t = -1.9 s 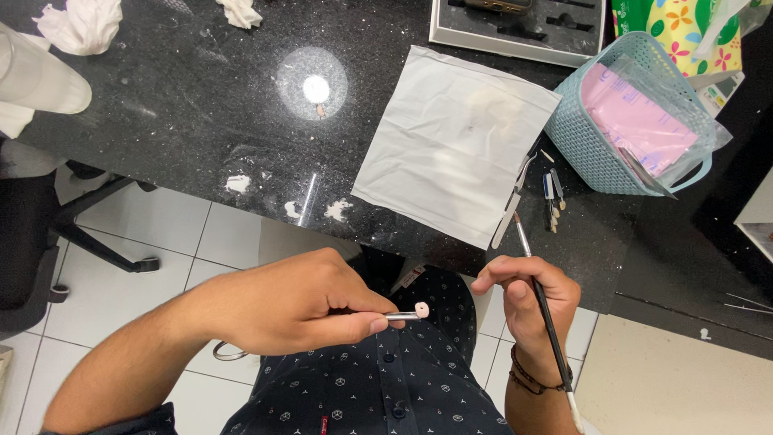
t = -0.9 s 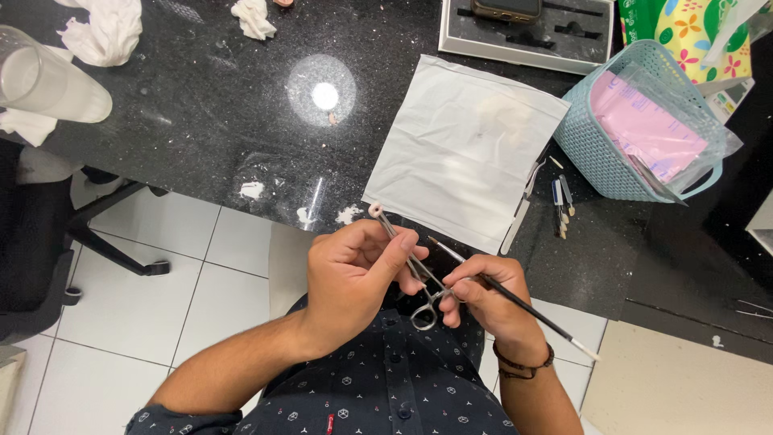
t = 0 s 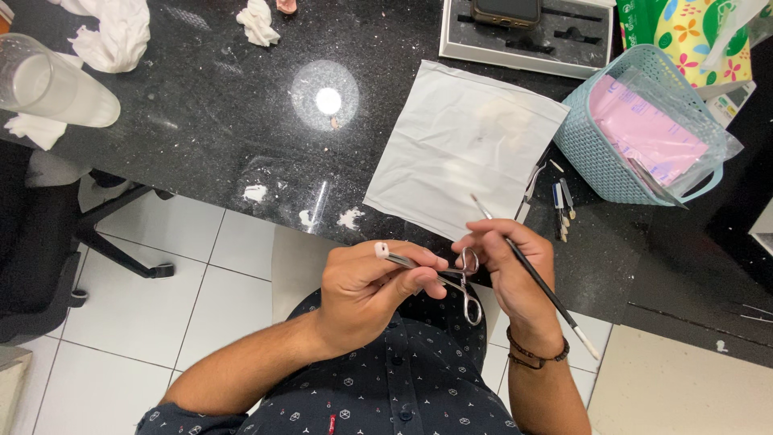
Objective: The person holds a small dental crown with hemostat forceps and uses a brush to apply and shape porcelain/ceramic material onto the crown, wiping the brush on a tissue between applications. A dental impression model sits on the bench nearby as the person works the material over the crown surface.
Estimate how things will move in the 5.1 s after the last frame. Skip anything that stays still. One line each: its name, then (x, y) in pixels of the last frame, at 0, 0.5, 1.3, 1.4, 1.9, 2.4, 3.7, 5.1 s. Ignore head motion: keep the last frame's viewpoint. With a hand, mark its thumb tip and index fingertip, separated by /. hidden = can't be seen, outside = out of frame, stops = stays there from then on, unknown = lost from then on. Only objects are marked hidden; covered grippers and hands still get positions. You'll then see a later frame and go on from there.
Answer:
steel hemostat forceps: (430, 274) (435, 254) (424, 243) (424, 243) (425, 244) (425, 246) (423, 300) (401, 280)
small pinkish-white dental crown: (382, 250) (363, 266) (363, 290) (364, 288) (366, 289) (366, 290) (419, 239) (419, 266)
black-handled fine brush: (533, 273) (504, 342) (429, 369) (429, 370) (431, 372) (431, 372) (552, 316) (484, 349)
left hand: (425, 271)/(434, 263) (415, 259)/(430, 248) (420, 263)/(425, 244) (420, 263)/(425, 244) (422, 264)/(426, 245) (420, 264)/(427, 247) (423, 279)/(444, 272) (400, 286)/(380, 303)
right hand: (496, 234)/(475, 225) (465, 313)/(483, 305) (397, 349)/(413, 347) (396, 349)/(412, 347) (396, 347)/(413, 346) (396, 348)/(411, 345) (508, 288)/(527, 279) (449, 322)/(464, 315)

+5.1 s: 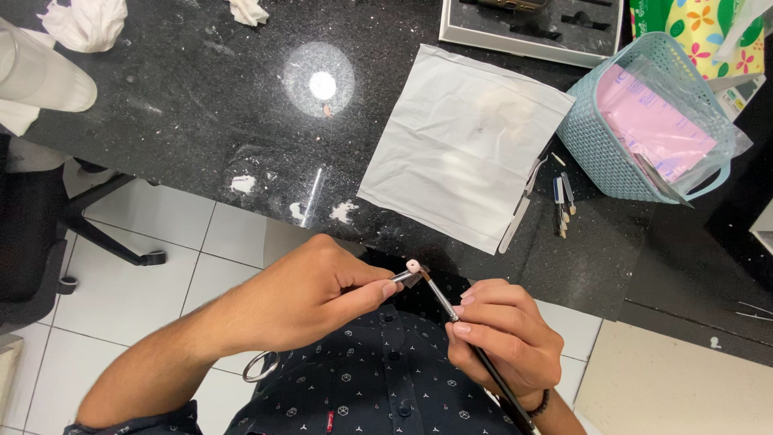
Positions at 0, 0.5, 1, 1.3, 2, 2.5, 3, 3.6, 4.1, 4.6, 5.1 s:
small pinkish-white dental crown: (413, 266) (415, 263) (414, 262) (412, 263) (414, 264) (412, 265) (412, 268) (413, 283) (412, 276) (411, 275) (406, 260)
black-handled fine brush: (479, 353) (479, 353) (477, 352) (472, 351) (471, 354) (470, 354) (475, 355) (511, 361) (486, 358) stops
left hand: (392, 287)/(372, 304) (395, 286)/(377, 303) (394, 285)/(375, 301) (393, 285)/(376, 301) (393, 286)/(374, 304) (392, 288)/(371, 306) (392, 290)/(369, 308) (386, 303)/(376, 318) (389, 297)/(375, 313) (389, 296)/(362, 312) (388, 287)/(379, 296)
right hand: (443, 323)/(459, 317) (442, 322)/(459, 316) (438, 323)/(455, 316) (436, 324)/(452, 318) (437, 325)/(452, 319) (435, 327)/(452, 321) (440, 324)/(455, 320) (482, 338)/(503, 329) (456, 333)/(476, 327) (455, 338)/(475, 331) (455, 329)/(473, 324)

